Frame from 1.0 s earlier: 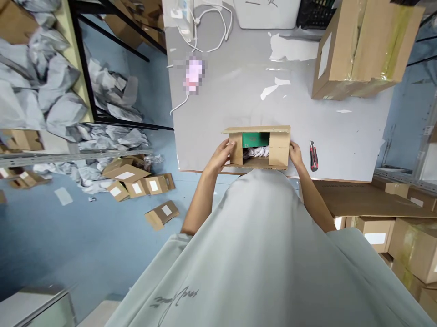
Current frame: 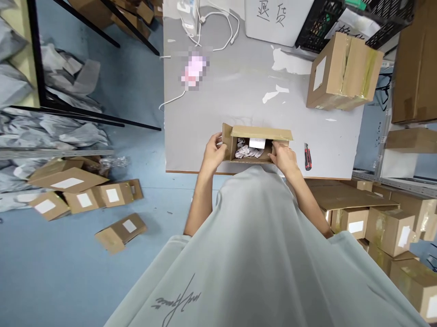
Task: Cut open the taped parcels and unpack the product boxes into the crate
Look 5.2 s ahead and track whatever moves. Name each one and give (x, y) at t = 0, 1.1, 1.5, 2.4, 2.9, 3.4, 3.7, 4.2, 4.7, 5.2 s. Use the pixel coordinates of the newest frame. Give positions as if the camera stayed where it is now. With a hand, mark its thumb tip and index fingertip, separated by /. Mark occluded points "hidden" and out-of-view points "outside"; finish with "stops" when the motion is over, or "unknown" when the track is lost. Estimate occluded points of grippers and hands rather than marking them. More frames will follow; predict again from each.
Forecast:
open cardboard box with paper filling: (256, 145) (261, 145) (255, 146) (287, 161) stops
green and pink product box: (257, 143) (257, 142) (277, 146) (277, 119) (271, 116) (261, 116) (266, 114) (276, 118) (265, 108) (287, 110)
left hand: (226, 146)/(223, 133) (242, 125)/(245, 122) (239, 124)/(241, 124) (265, 139)/(266, 139) (264, 149)/(261, 149) (248, 152)/(227, 144) (242, 152)/(230, 146) (266, 157)/(266, 150) (286, 156)/(266, 151) (295, 158)/(278, 144)
right hand: (271, 154)/(272, 144) (261, 146)/(256, 135) (294, 163)/(298, 139) (345, 87)/(318, 86) (310, 84)/(301, 80) (278, 95)/(298, 76) (283, 89)/(299, 76) (322, 91)/(301, 94) (338, 94)/(334, 60) (350, 88)/(343, 65)

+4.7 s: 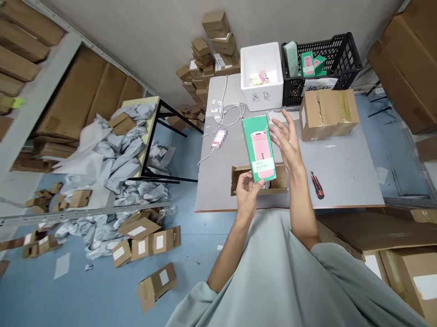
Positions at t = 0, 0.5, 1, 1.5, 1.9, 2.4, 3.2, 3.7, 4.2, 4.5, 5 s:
green and pink product box: (259, 148) (275, 145) (277, 142) (265, 141) (276, 141) (267, 143) (275, 141) (265, 147) (275, 164) (289, 161) (294, 138)
left hand: (263, 179)/(252, 178) (265, 179)/(256, 172) (268, 178)/(269, 172) (272, 178)/(256, 171) (253, 175)/(258, 169) (267, 178)/(263, 171) (270, 180)/(260, 166) (251, 168)/(253, 168) (257, 164)/(257, 162) (290, 172)/(280, 160) (298, 135)/(293, 134)
right hand: (273, 129)/(276, 110) (286, 122)/(285, 110) (295, 120)/(279, 121) (275, 125)/(284, 105) (292, 118)/(285, 113) (284, 120)/(273, 112) (294, 118)/(288, 108) (274, 132)/(269, 120) (286, 172)/(291, 160) (304, 158)/(318, 141) (304, 142)/(302, 134)

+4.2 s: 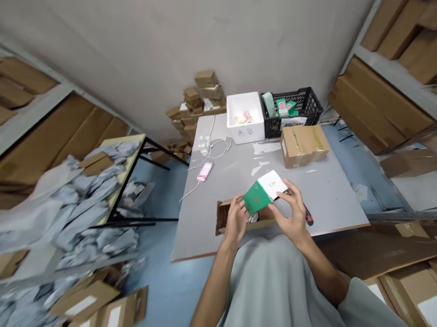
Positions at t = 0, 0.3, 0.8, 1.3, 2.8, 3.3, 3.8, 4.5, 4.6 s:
open cardboard box with paper filling: (246, 216) (246, 216) (246, 216) (246, 216) (172, 261) outside outside stops
green and pink product box: (264, 193) (277, 188) (279, 166) (275, 105) stops
left hand: (244, 198)/(244, 195) (277, 202)/(266, 190) (280, 166)/(276, 165) (272, 107)/(268, 105) (136, 288)/(156, 275) outside outside (215, 216)/(216, 216) (237, 207)/(237, 208)
right hand: (272, 204)/(274, 192) (287, 188)/(298, 170) (286, 172)/(284, 164) (277, 104)/(275, 109) (207, 236)/(215, 226) outside outside/(98, 315) (245, 215)/(250, 212) (266, 206)/(269, 203)

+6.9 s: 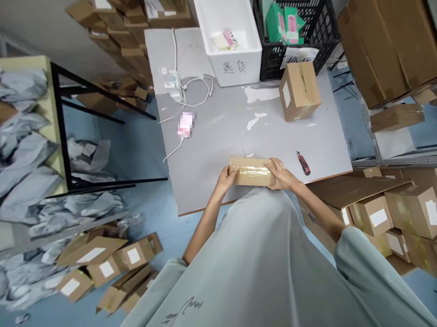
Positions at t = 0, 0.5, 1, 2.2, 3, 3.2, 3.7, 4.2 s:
parcel with yellow tape: (251, 172) (251, 172) (252, 168) (254, 168) (255, 164) stops
left hand: (236, 167)/(236, 166) (231, 185)/(226, 176) (238, 180)/(236, 173) (228, 174)/(234, 172) (241, 182)/(237, 170) (241, 181)/(238, 170) (236, 175)/(236, 172) (237, 185)/(239, 179)
right hand: (269, 188)/(263, 163) (271, 191)/(279, 165) (267, 178)/(268, 170) (274, 167)/(273, 160) (272, 171)/(270, 163) (270, 172)/(269, 166) (273, 168)/(271, 165) (275, 176)/(271, 172)

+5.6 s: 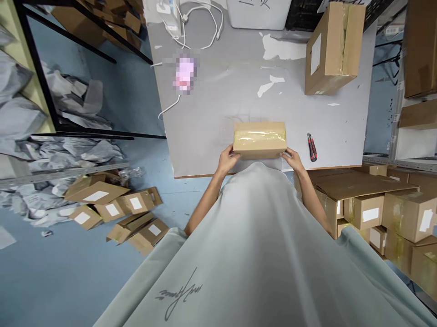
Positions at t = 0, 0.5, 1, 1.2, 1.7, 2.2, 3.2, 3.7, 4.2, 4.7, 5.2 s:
parcel with yellow tape: (259, 140) (257, 139) (263, 137) (258, 137) (258, 142) (263, 134) (255, 137) (271, 135) (262, 140) (248, 146) (263, 150)
left hand: (240, 155)/(239, 144) (238, 147)/(238, 144) (235, 141)/(239, 142) (237, 138)/(242, 140) (238, 143)/(236, 140) (233, 134)/(237, 139) (236, 137)/(235, 139) unknown

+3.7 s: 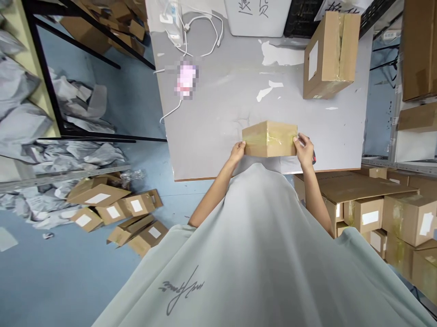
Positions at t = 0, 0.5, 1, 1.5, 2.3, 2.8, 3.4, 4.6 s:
parcel with yellow tape: (270, 139) (260, 144) (247, 150) (261, 153) (247, 144) (266, 142) (260, 143) hidden
right hand: (293, 137)/(294, 132) (284, 142)/(278, 136) (268, 147)/(263, 144) (282, 149)/(284, 141) (261, 144)/(265, 131) (292, 142)/(296, 130) (282, 141)/(280, 133) (311, 110)/(327, 104)

